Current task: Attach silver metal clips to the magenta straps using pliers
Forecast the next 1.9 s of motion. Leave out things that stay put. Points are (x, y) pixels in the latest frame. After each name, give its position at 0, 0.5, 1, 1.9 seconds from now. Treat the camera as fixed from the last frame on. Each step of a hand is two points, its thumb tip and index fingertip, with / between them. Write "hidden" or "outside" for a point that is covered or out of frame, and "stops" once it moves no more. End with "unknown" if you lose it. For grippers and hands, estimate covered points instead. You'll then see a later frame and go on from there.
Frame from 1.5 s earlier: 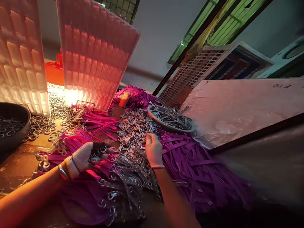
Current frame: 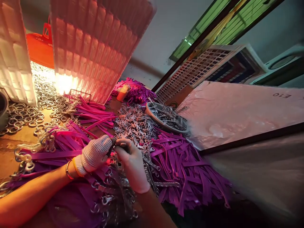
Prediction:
handful of metal rings: (100, 143) (94, 138) (105, 147) hidden
left hand: (110, 150)/(115, 143) (102, 132)/(106, 135) (112, 146)/(111, 149) (110, 146)/(108, 150)
right hand: (116, 147)/(115, 143) (112, 139)/(113, 137) (112, 141)/(111, 140) (114, 145)/(108, 144)

